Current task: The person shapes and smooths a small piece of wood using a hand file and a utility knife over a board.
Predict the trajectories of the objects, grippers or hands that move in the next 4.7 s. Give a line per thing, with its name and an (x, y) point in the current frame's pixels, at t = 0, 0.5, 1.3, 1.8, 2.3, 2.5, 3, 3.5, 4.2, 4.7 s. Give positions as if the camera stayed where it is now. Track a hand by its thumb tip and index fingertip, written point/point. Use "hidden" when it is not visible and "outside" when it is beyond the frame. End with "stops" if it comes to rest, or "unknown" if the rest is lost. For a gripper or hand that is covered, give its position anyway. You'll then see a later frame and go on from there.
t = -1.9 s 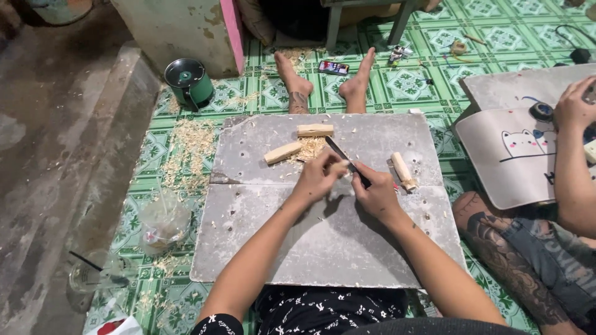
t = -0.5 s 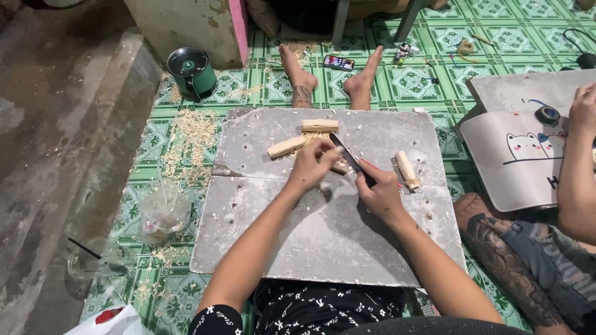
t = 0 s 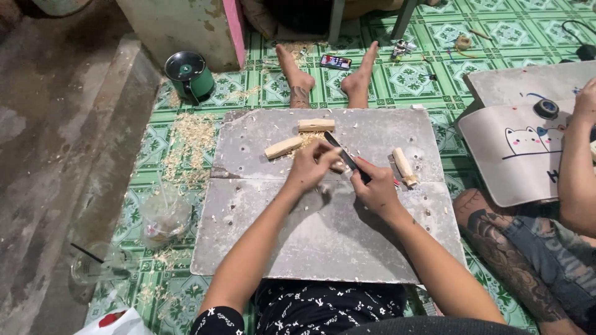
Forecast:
black hand file: (346, 157) (357, 148) (345, 158) (344, 159) (345, 158) (346, 157) (344, 155) (346, 156) (345, 155) (344, 151)
small carved wood piece: (334, 154) (346, 163) (333, 152) (327, 151) (337, 157) (341, 163) (334, 154) (332, 151) (340, 164) (347, 163)
left hand: (344, 157)/(338, 152) (353, 164)/(349, 159) (340, 156)/(332, 149) (331, 152)/(329, 160) (342, 157)/(340, 169) (345, 163)/(341, 174) (339, 157)/(337, 167) (338, 152)/(339, 162) (344, 159)/(343, 172) (349, 164)/(344, 175)
right hand: (354, 173)/(350, 160) (365, 165)/(360, 151) (354, 175)/(349, 157) (355, 176)/(349, 160) (355, 173)/(349, 158) (354, 174)/(349, 159) (353, 173)/(348, 158) (353, 172)/(348, 157) (351, 171)/(345, 155) (354, 168)/(350, 152)

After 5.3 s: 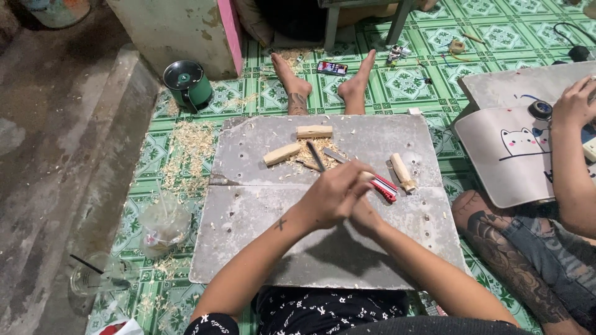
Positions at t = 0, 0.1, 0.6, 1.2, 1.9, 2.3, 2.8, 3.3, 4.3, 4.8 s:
black hand file: (319, 163) (306, 185) (275, 216) (321, 199) (389, 151) (372, 161) (354, 165) (343, 171) stops
small carved wood piece: (365, 176) (395, 186) (430, 212) (386, 169) (335, 165) (329, 167) (331, 169) stops
left hand: (372, 186)/(374, 181) (401, 198)/(402, 184) (435, 224)/(432, 206) (394, 180)/(401, 168) (345, 168)/(351, 156) (336, 171)/(341, 164) (341, 172)/(343, 164) (337, 170)/(332, 171) (339, 171)/(338, 185) (341, 173)/(339, 181)
right hand: (357, 169)/(356, 158) (357, 168)/(357, 159) (365, 183)/(366, 177) (359, 177)/(361, 175) (373, 166)/(366, 153) (363, 173)/(350, 167) (357, 174)/(353, 172) (349, 180)/(344, 174) (351, 184)/(349, 181) (357, 187)/(347, 168)

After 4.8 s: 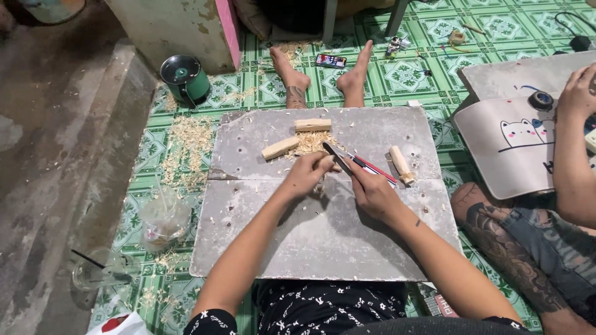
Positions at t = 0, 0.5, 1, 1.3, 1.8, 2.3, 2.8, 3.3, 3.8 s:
black hand file: (343, 164) (340, 163) (338, 160) (339, 162) (338, 160) (360, 147) (352, 164) (343, 249) (360, 140)
small carved wood piece: (331, 163) (337, 171) (338, 169) (338, 170) (333, 167) (322, 156) (314, 159) (310, 157) (316, 155)
left hand: (337, 164)/(336, 172) (341, 174)/(338, 179) (343, 174)/(340, 181) (341, 173)/(340, 179) (337, 174)/(336, 178) (329, 160)/(333, 161) (330, 163)/(328, 157) (323, 160)/(323, 154) (327, 158)/(320, 146)
right hand: (354, 178)/(343, 160) (353, 179)/(343, 159) (351, 177)/(341, 158) (354, 179)/(342, 158) (349, 183)/(338, 157) (372, 167)/(360, 144) (361, 193)/(351, 158) (367, 272)/(347, 228) (356, 156)/(350, 142)

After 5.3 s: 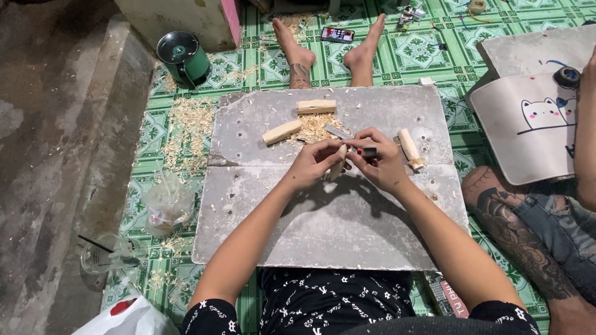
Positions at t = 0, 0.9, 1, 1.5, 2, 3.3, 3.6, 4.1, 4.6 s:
black hand file: (368, 152) (368, 136) (364, 141) (349, 138) (341, 143) (330, 148) stops
small carved wood piece: (338, 161) (333, 158) (333, 158) (333, 157) (334, 158) (334, 159) (326, 155) (324, 153) (334, 158)
left hand: (343, 156)/(348, 145) (339, 149)/(345, 135) (339, 148)/(346, 135) (339, 147)/(343, 141) (335, 148)/(340, 160) (345, 160)/(337, 173) (339, 156)/(330, 171) (336, 151)/(326, 167) (342, 162)/(345, 165)
right hand: (346, 151)/(345, 140) (373, 143)/(354, 125) (373, 143)/(353, 124) (356, 143)/(348, 134) (352, 149)/(348, 145) (353, 154)/(352, 155) stops

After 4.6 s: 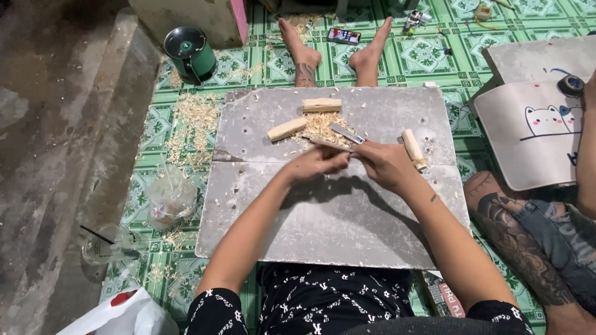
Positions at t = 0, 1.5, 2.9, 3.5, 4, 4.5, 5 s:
black hand file: (335, 146) (347, 139) (349, 137) (344, 143) (346, 141) (348, 141) (347, 135)
small carved wood piece: (339, 157) (313, 138) (323, 136) (334, 145) (331, 135) (340, 144) (327, 137)
left hand: (346, 161)/(349, 164) (321, 141)/(317, 155) (328, 138)/(333, 128) (339, 144)/(341, 148) (338, 136)/(335, 146) (345, 144)/(340, 154) (333, 138)/(332, 144)
right hand: (354, 152)/(356, 155) (358, 150)/(356, 149) (354, 151)/(350, 142) (349, 156)/(344, 143) (351, 155)/(345, 147) (357, 156)/(347, 148) (359, 147)/(358, 140)

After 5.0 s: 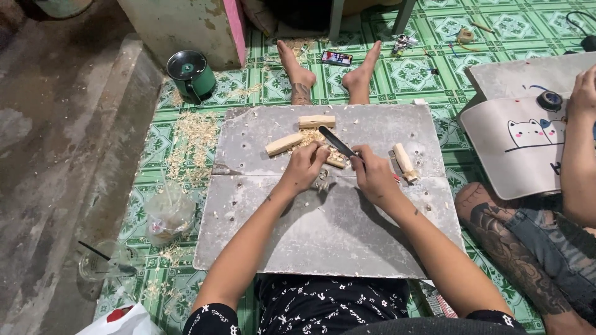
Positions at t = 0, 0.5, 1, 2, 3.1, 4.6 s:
right hand: (353, 158)/(352, 152) (342, 166)/(339, 153) (344, 167)/(340, 153) (344, 166)/(338, 154) (357, 157)/(349, 142) (341, 165)/(332, 149)

